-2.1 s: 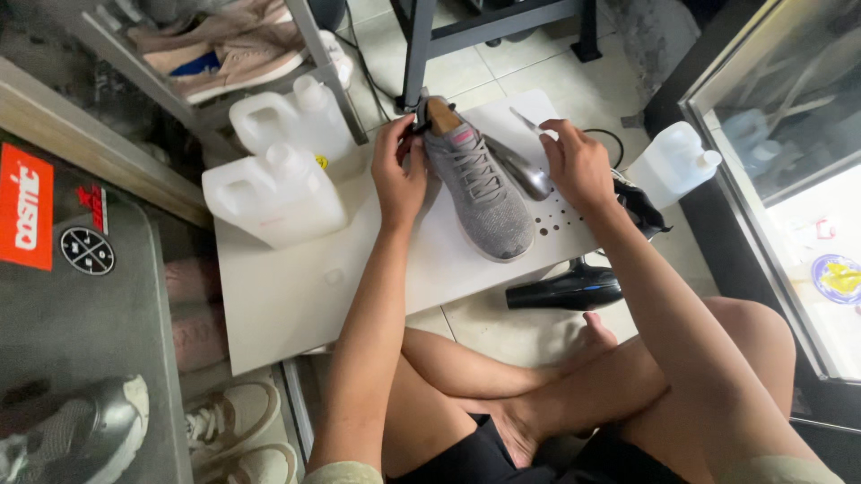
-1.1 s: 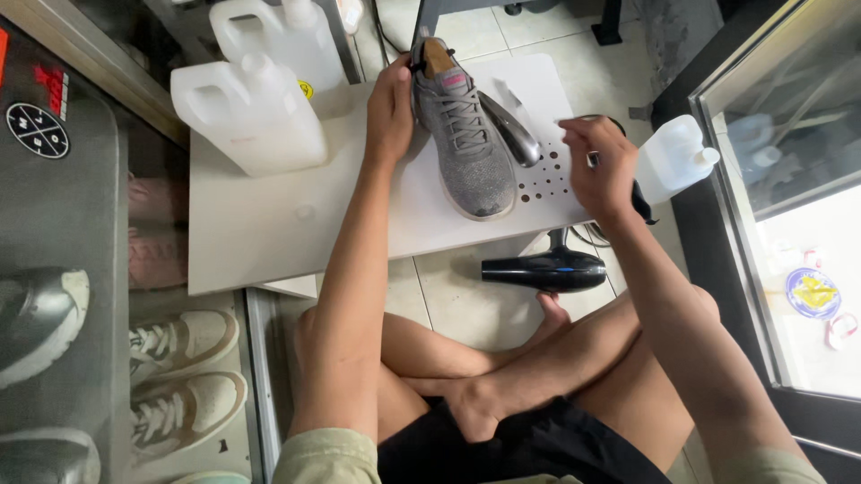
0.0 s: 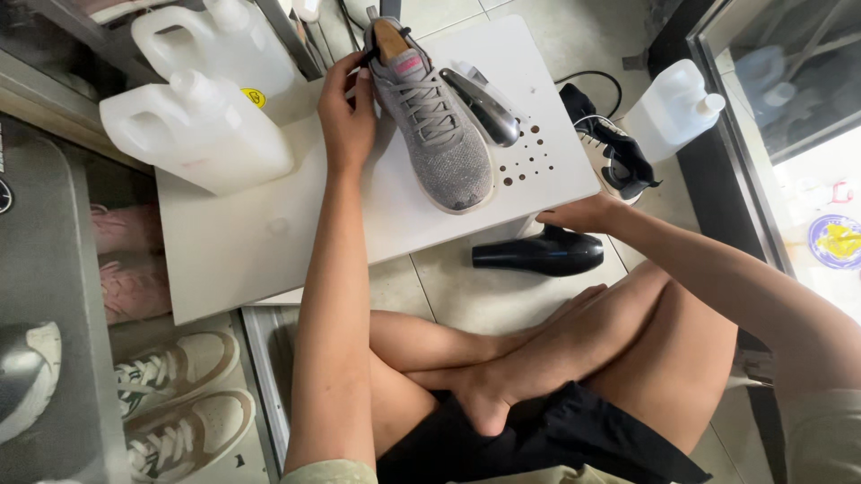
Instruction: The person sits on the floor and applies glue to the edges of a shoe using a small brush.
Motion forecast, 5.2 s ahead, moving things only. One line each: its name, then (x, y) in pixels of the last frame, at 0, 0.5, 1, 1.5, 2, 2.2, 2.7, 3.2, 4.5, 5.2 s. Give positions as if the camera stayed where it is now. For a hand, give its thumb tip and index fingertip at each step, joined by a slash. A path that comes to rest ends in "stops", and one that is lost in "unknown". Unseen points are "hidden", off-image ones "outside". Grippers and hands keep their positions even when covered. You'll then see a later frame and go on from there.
grey knit sneaker with wooden shoe tree: (430, 124) (436, 121) (431, 119) (433, 113) (438, 128) (437, 128) (432, 117) (430, 118) (429, 103) (429, 103)
black hair dryer: (545, 253) (557, 309) outside outside (696, 78) (674, 91) (628, 129) (643, 84) (632, 161) (679, 172)
left hand: (361, 79)/(365, 62) (356, 80)/(363, 64) (358, 76)/(365, 61) (355, 75)/(362, 60) (407, 118)/(396, 60) (411, 110)/(386, 83) (392, 95)/(388, 77) (363, 94)/(369, 71) (262, 157)/(312, 112) (311, 150)/(377, 111)
right hand: (570, 190)/(537, 200) (577, 270)/(559, 268) outside (808, 70)/(812, 38) (650, 199)/(672, 189) (659, 210)/(669, 243) (627, 235)/(633, 239) (699, 185)/(611, 221) (677, 266)/(591, 265) (710, 275)/(621, 265)

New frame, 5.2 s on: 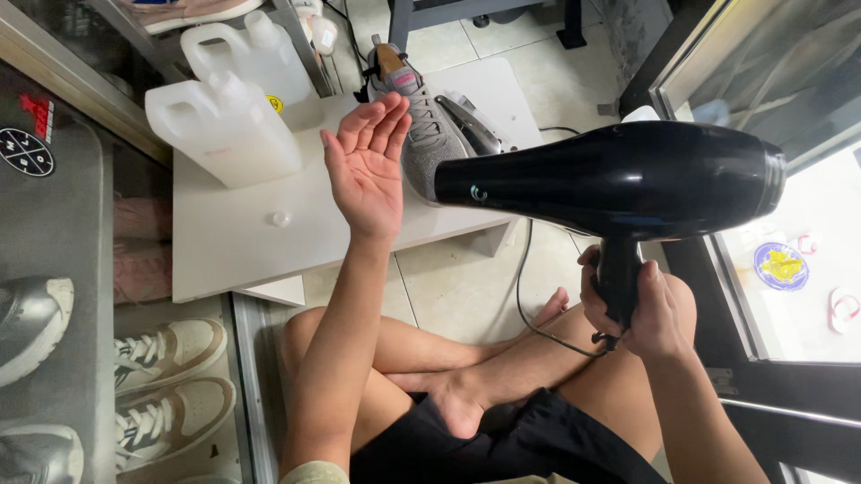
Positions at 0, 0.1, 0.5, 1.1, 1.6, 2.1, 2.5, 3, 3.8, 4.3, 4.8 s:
black hair dryer: (626, 181) (624, 179) (607, 169) (611, 182) (632, 194) (624, 232) (602, 187) (574, 188) (579, 169) (629, 159) (654, 181)
left hand: (322, 142)/(379, 116) (324, 143)/(380, 117) (317, 146)/(375, 119) (324, 144)/(379, 119) (343, 148)/(396, 128) (338, 150)/(391, 131) (387, 149)/(396, 131) (467, 217)/(406, 138) (408, 193)/(394, 157) (404, 191)/(393, 165) (404, 190)/(395, 166)
right hand: (654, 271)/(583, 265) (652, 269)/(581, 261) (646, 255)/(573, 259) (644, 270)/(579, 283) (621, 298)/(586, 292) (637, 306)/(575, 303) (597, 293)/(584, 279) (580, 288)/(609, 325) (607, 262)/(610, 301) (658, 258)/(603, 245) (661, 269)/(614, 278)

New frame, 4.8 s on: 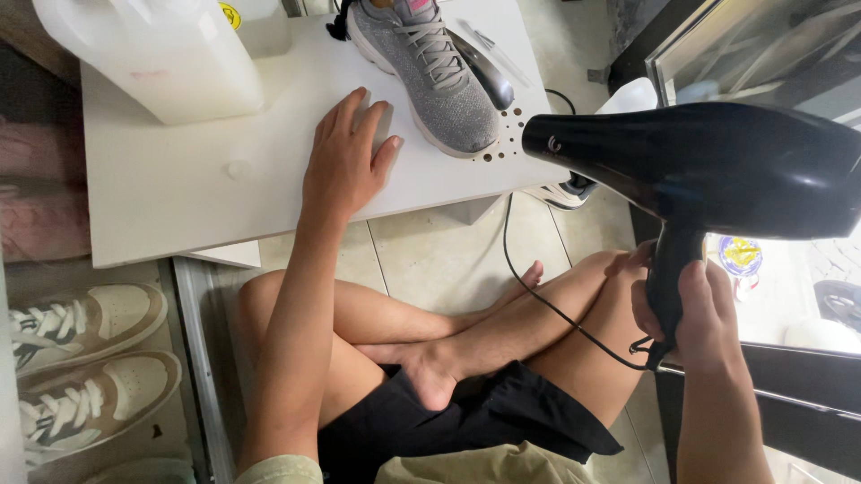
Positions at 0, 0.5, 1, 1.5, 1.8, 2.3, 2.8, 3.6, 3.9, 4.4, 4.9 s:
black hair dryer: (700, 171) (678, 204) (661, 192) (683, 174) (631, 176) (633, 162) (652, 162) (637, 162) (649, 172) (695, 149) (668, 142)
left hand: (394, 148)/(385, 116) (394, 148)/(385, 117) (325, 120)/(384, 99) (390, 119)/(413, 109) (419, 156)/(408, 118) (418, 157)/(410, 121) (417, 155)/(409, 120) (472, 167)/(481, 87) (461, 159)/(472, 99) outside outside/(351, 8)
right hand: (699, 271)/(629, 270) (669, 299)/(618, 281) (667, 294)/(611, 315) (665, 268)/(631, 281) (626, 263)/(601, 267) (664, 247)/(597, 259) (671, 249)/(609, 277) (652, 250)/(607, 275) (672, 259)/(617, 277) (687, 261)/(631, 228) (635, 246)/(637, 243)

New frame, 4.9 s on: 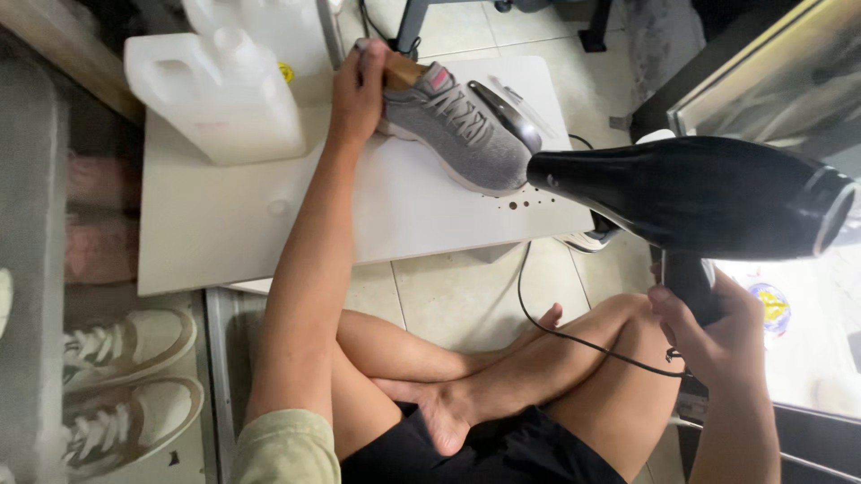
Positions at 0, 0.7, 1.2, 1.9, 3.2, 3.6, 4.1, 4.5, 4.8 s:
black hair dryer: (693, 198) (692, 179) (683, 181) (682, 176) (694, 185) (697, 186) (696, 190) (677, 178) (664, 163)
left hand: (377, 53)/(391, 61) (343, 59)/(384, 73) (343, 59)/(385, 71) (341, 61)/(384, 73) (344, 62)/(383, 77) (384, 67)/(379, 65) outside (402, 93)/(390, 55) (385, 80)/(383, 60)
right hand: (660, 297)/(661, 293) (683, 285)/(700, 290) (676, 279)/(710, 299) (678, 275)/(720, 307) (681, 283)/(721, 316) (682, 282)/(717, 318) (683, 289)/(725, 324) (666, 272)/(714, 301) (660, 266)/(698, 293)

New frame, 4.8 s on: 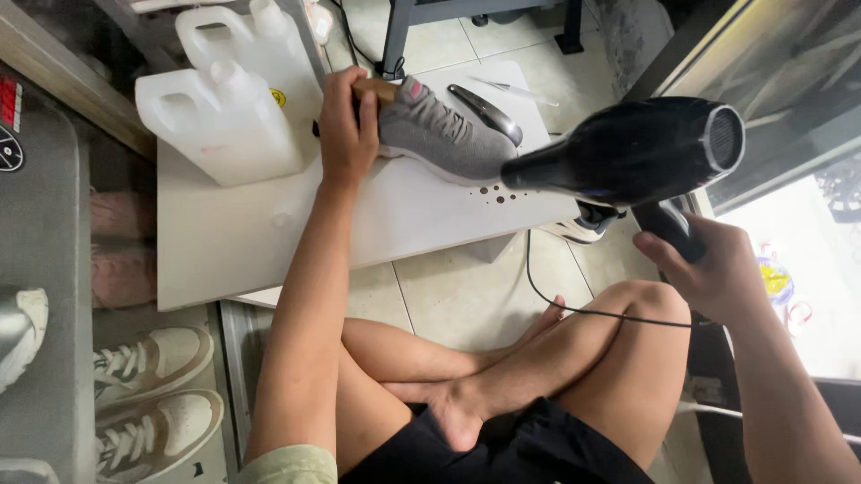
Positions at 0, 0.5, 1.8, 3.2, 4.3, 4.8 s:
grey knit sneaker with wooden shoe tree: (433, 132) (432, 133) (418, 91) (419, 93) (422, 111) (400, 138)
black hair dryer: (635, 152) (648, 146) (567, 128) (613, 99) (653, 65) (628, 41)
left hand: (370, 99)/(367, 82) (383, 125)/(361, 74) (388, 128)/(358, 67) (391, 132)/(377, 74) (397, 145)/(353, 76) (379, 186)/(337, 138)
right hand: (643, 249)/(682, 271) (651, 238)/(695, 266) (575, 226)/(621, 254) (616, 196)/(642, 236) (654, 156)/(655, 190) (634, 133)/(634, 163)

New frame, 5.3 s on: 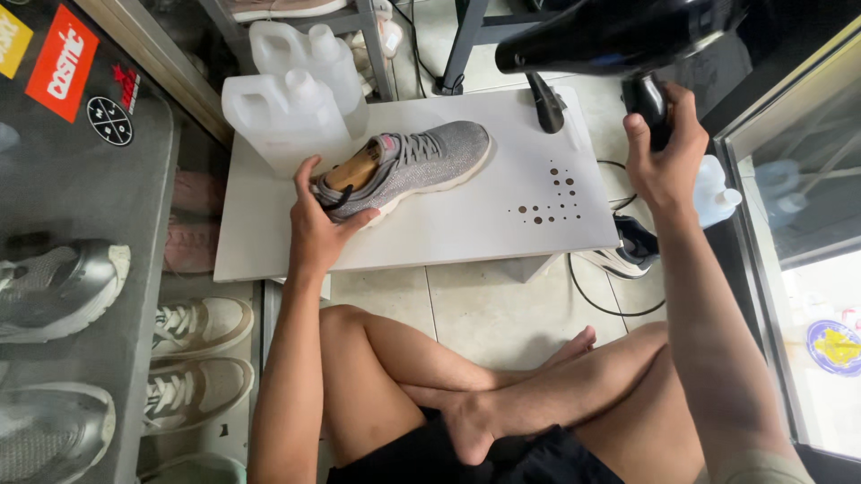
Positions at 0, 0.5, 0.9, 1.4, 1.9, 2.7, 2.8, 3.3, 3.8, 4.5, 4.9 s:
grey knit sneaker with wooden shoe tree: (404, 164) (386, 167) (390, 156) (399, 163) (400, 163) (405, 160) (405, 160) (406, 164) (383, 164) (412, 160) (410, 161)
black hair dryer: (626, 35) (561, 57) (577, 58) (586, 74) (578, 91) (571, 102) (574, 100) (582, 105) (593, 98) (614, 135) (621, 144)
left hand: (376, 216)/(310, 163) (345, 205)/(289, 157) (374, 169)/(362, 151) (412, 133)/(395, 154) (408, 130)/(391, 155) (410, 127)/(391, 147) (409, 126)/(391, 148) (445, 160)/(402, 148) (474, 186)/(481, 142) (424, 161)/(402, 152) (417, 156)/(399, 151)
right hand: (634, 120)/(652, 104) (599, 112)/(620, 110) (601, 127)/(620, 127) (606, 121)/(632, 143) (601, 129)/(630, 129) (607, 123)/(633, 139) (613, 125)/(636, 139) (618, 131)/(635, 130) (624, 126)/(641, 130) (652, 123)/(651, 142) (663, 161)/(648, 166)

